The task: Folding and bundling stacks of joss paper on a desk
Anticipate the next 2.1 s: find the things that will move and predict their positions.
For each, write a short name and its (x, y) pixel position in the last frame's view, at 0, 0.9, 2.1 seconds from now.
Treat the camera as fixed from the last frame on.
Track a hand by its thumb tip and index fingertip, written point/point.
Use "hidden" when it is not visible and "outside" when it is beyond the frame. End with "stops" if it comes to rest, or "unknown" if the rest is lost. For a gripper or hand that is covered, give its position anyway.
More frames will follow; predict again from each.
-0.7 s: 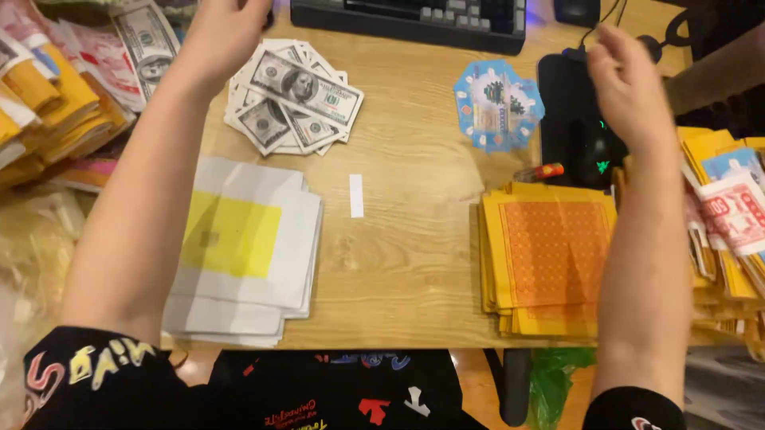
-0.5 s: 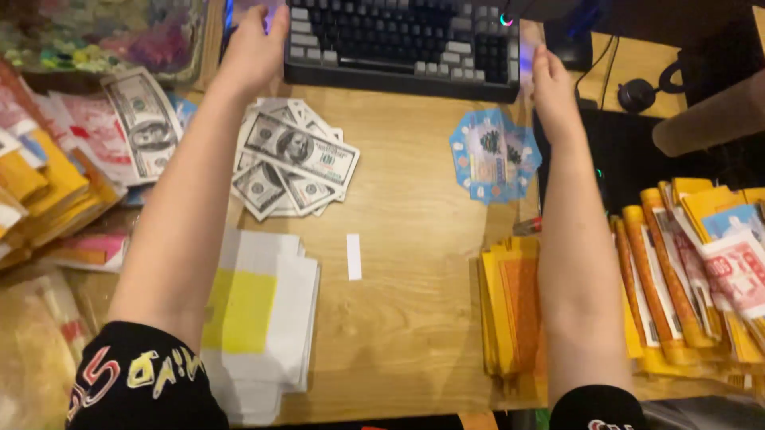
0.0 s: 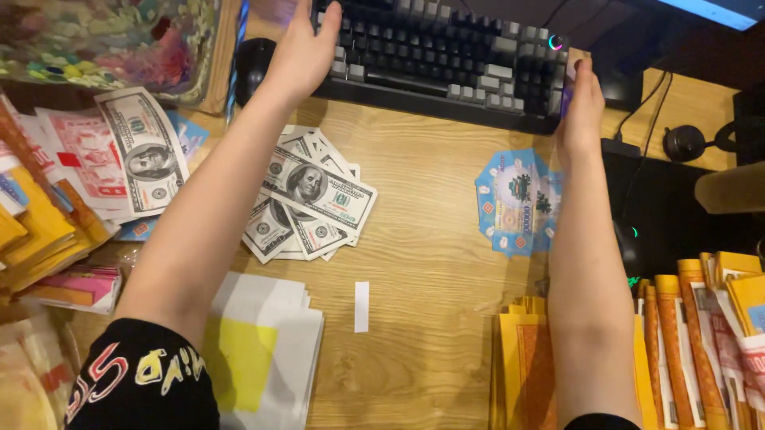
black and grey keyboard: (440, 60) (436, 68) (467, 130)
left hand: (335, 6)/outside (281, 38)/outside (301, 265)/(301, 204)
right hand: (587, 62)/(569, 63) (579, 90)/(585, 81) (535, 274)/(543, 220)

